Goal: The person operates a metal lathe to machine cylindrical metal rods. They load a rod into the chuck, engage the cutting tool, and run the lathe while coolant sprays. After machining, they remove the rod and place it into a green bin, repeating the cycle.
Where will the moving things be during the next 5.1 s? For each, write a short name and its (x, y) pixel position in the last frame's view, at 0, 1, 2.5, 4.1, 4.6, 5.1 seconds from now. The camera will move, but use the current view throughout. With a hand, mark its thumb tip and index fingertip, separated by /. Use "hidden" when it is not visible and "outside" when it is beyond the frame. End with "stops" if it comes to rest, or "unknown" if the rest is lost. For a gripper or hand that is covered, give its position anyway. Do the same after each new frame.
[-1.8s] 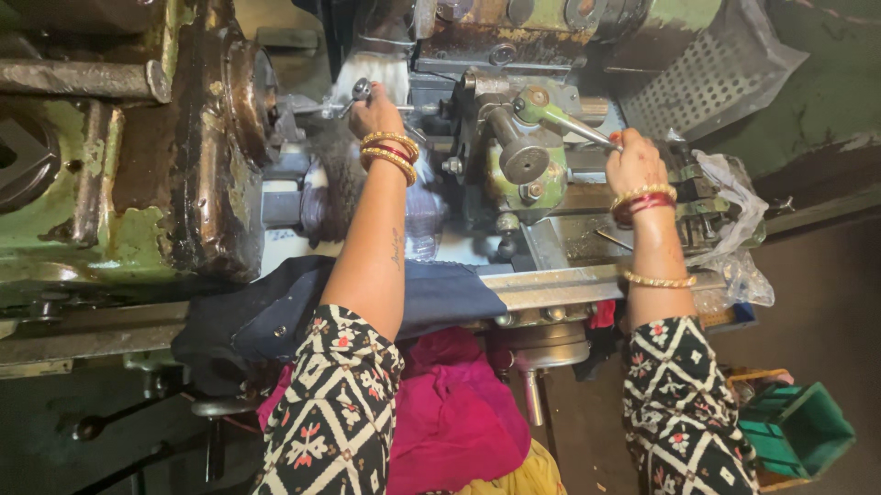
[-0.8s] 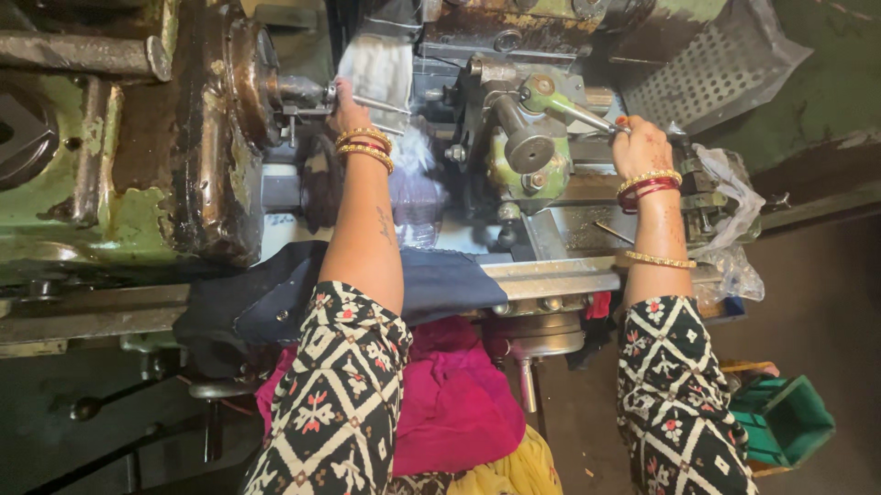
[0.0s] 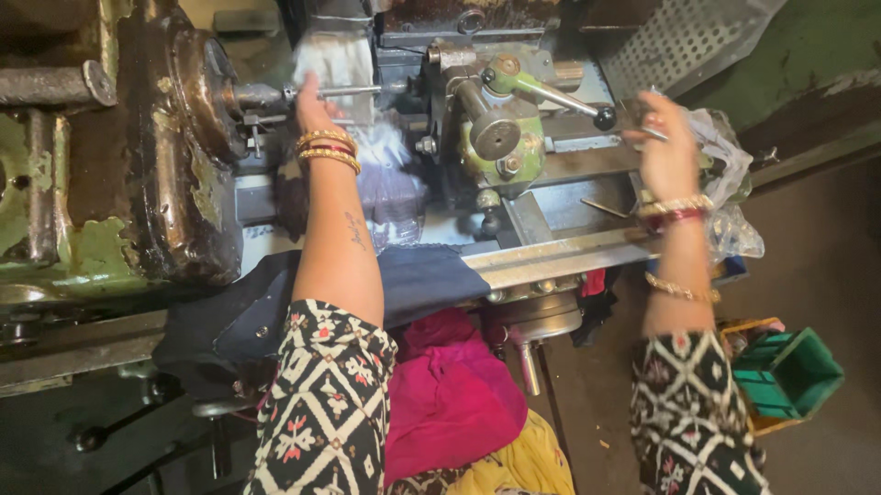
steel rod: (344, 122) (56, 453) outside hidden hidden hidden
steel rod: hidden hidden hidden hidden outside (373, 472)
metal drive dog clamp: (253, 122) (36, 450) (210, 436) (232, 455) (319, 404) (374, 417)
left hand: (300, 63)/(316, 73) (24, 462)/(36, 441) outside outside (311, 463)/(303, 419) (375, 434)/(371, 401)
right hand: (652, 124)/(649, 96) (545, 351)/(544, 340) (242, 432)/(245, 431) (259, 446)/(263, 445) (353, 406)/(351, 419) (412, 420)/(412, 415)

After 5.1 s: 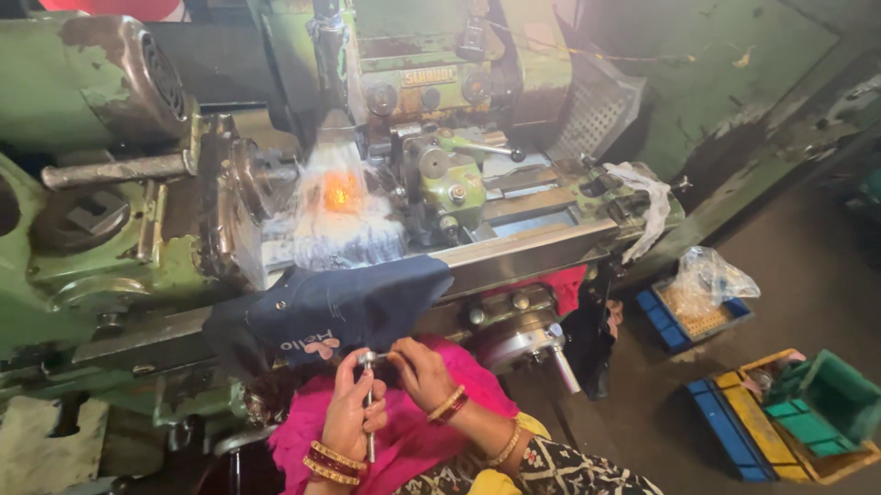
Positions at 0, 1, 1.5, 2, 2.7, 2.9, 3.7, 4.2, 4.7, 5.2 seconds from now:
steel rod: hidden hidden hidden (327, 150) (327, 150) (327, 150) (354, 146) stops
steel rod: (370, 412) (352, 368) (242, 418) (294, 330) (378, 183) (373, 178) stops
metal drive dog clamp: (368, 359) (348, 387) (236, 441) (282, 358) (339, 159) (333, 151) stops
left hand: (369, 374)/(365, 353) (361, 351)/(335, 371) (253, 396)/(240, 423) (306, 299)/(286, 313) (345, 146)/(354, 154) (338, 138)/(342, 146) (330, 139)/(332, 146) (329, 138)/(333, 146) (330, 139)/(332, 147) (333, 132)/(341, 143)
right hand: (398, 354)/(399, 356) (416, 357)/(416, 369) (418, 344)/(420, 352) (435, 312)/(438, 310) (518, 146)/(513, 137) (516, 140)/(513, 135) (513, 136)/(514, 136) (513, 136)/(515, 137) (515, 139)/(514, 137) (517, 142)/(514, 138)

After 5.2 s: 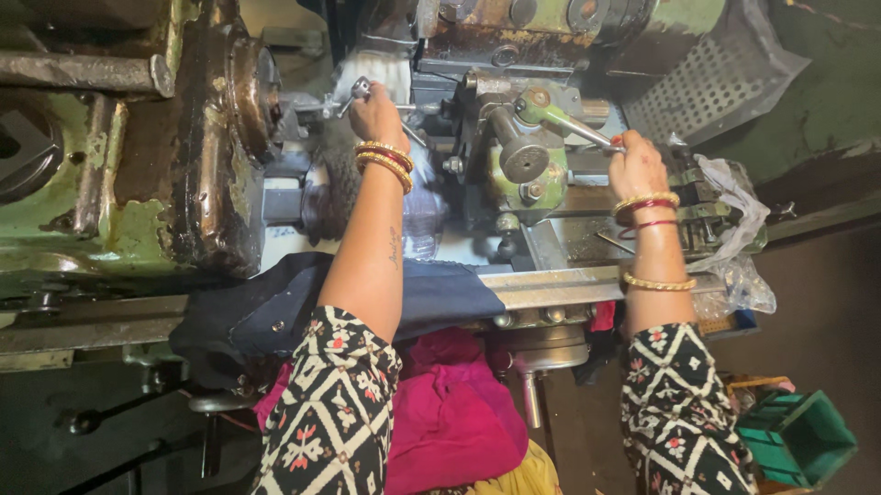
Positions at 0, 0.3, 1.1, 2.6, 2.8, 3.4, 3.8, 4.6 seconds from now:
ball-knob tailstock lever: (575, 127) (571, 127) (581, 122) (589, 143) stops
steel rod: (405, 107) (314, 124) (324, 124) hidden hidden hidden outside hidden
steel rod: (410, 133) (390, 107) (399, 123) (370, 107) (370, 107) (370, 107) (370, 107) hidden
metal drive dog clamp: (361, 89) (342, 87) (354, 106) (326, 104) (326, 104) (326, 104) hidden hidden
metal drive dog clamp: (328, 107) (290, 127) (293, 128) hidden hidden hidden outside outside
left hand: (373, 76)/(381, 89) (356, 67)/(356, 79) (356, 87)/(369, 98) (406, 132)/(397, 139) (431, 140)/(417, 136) outside/(9, 443) outside outside
right hand: (620, 151)/(617, 141) (613, 148)/(609, 148) (624, 139)/(623, 130) (783, 258)/(789, 245) (633, 306)/(633, 307) (548, 375)/(543, 362) outside outside

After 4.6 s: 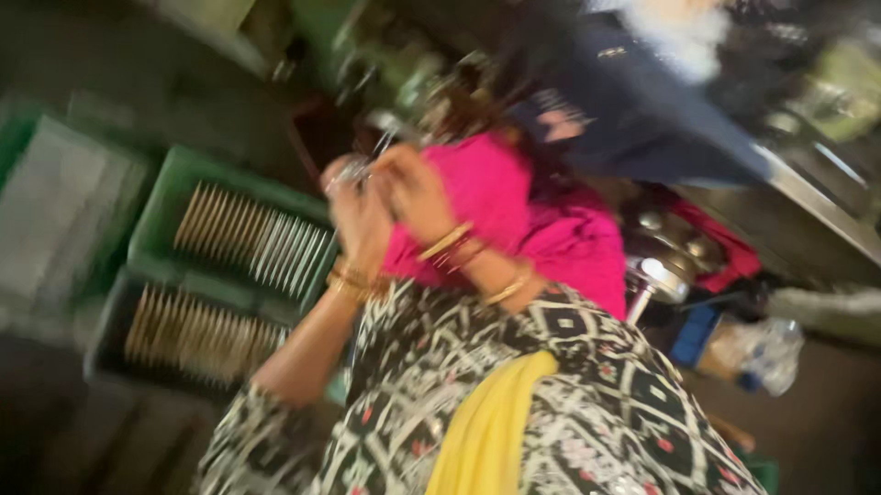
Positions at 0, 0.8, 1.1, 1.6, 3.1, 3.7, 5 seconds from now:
pink cloth: (502, 220) (502, 220) (502, 220) (502, 220) (502, 220) (502, 220) (473, 272)
steel rod: hidden hidden hidden (246, 349) (402, 205) (369, 195) (280, 299)
metal drive dog clamp: (352, 173) (437, 131) (449, 122) (444, 132) (417, 141) (426, 185) (247, 284)
left hand: (371, 175)/(366, 165) (271, 257)/(271, 246) (192, 326)/(191, 322) (260, 345)/(264, 342) (418, 169)/(415, 131) (455, 177)/(431, 179) (285, 310)/(276, 297)
right hand: (391, 181)/(385, 172) (459, 142)/(462, 149) (467, 135)/(467, 141) (465, 142)/(467, 148) (447, 158)/(441, 165) (444, 194)/(438, 214) (671, 400)/(663, 397)

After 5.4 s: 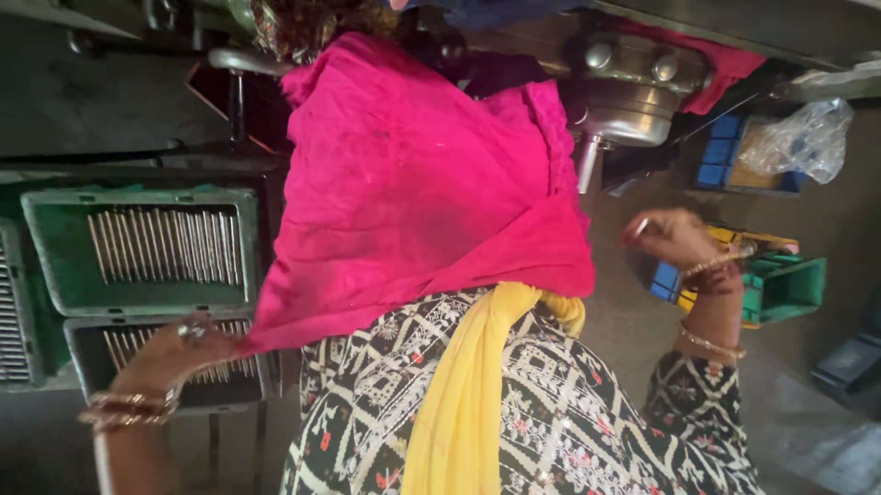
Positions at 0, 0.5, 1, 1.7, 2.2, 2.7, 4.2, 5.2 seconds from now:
pink cloth: (420, 199) (499, 138) stops
steel rod: (220, 327) (265, 76) outside outside outside outside outside outside
metal drive dog clamp: (194, 331) (214, 86) outside outside outside outside outside outside
left hand: (231, 343)/(225, 341) (272, 96)/(262, 94) outside outside outside outside outside outside
right hand: (628, 242)/(624, 238) (673, 116)/(672, 95) outside outside outside outside outside outside

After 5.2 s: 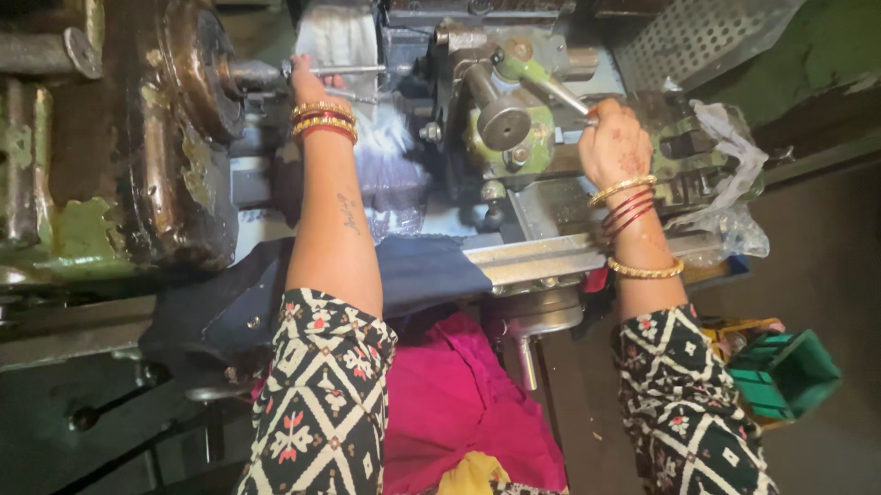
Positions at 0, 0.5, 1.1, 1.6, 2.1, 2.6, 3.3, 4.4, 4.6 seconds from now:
ball-knob tailstock lever: (556, 89) (568, 75) (564, 83) (569, 85) (569, 85) (569, 85) hidden hidden hidden
steel rod: (350, 95) (348, 96) (348, 98) (301, 131) (216, 192) (157, 490) outside outside outside
metal drive dog clamp: (270, 94) (258, 97) hidden hidden (182, 200) outside outside (246, 369) (246, 373)
left hand: (289, 41)/(303, 46) (283, 41)/(302, 51) (280, 43)/(306, 47) (402, 122)/(393, 115) (218, 231)/(176, 199) outside outside outside outside
right hand: (594, 130)/(596, 121) (619, 107)/(613, 81) (618, 107)/(611, 86) (648, 259)/(629, 245) (590, 323)/(592, 315) (241, 430)/(235, 430) (215, 472)/(221, 482) (271, 368)/(279, 372) (268, 373)/(277, 372)

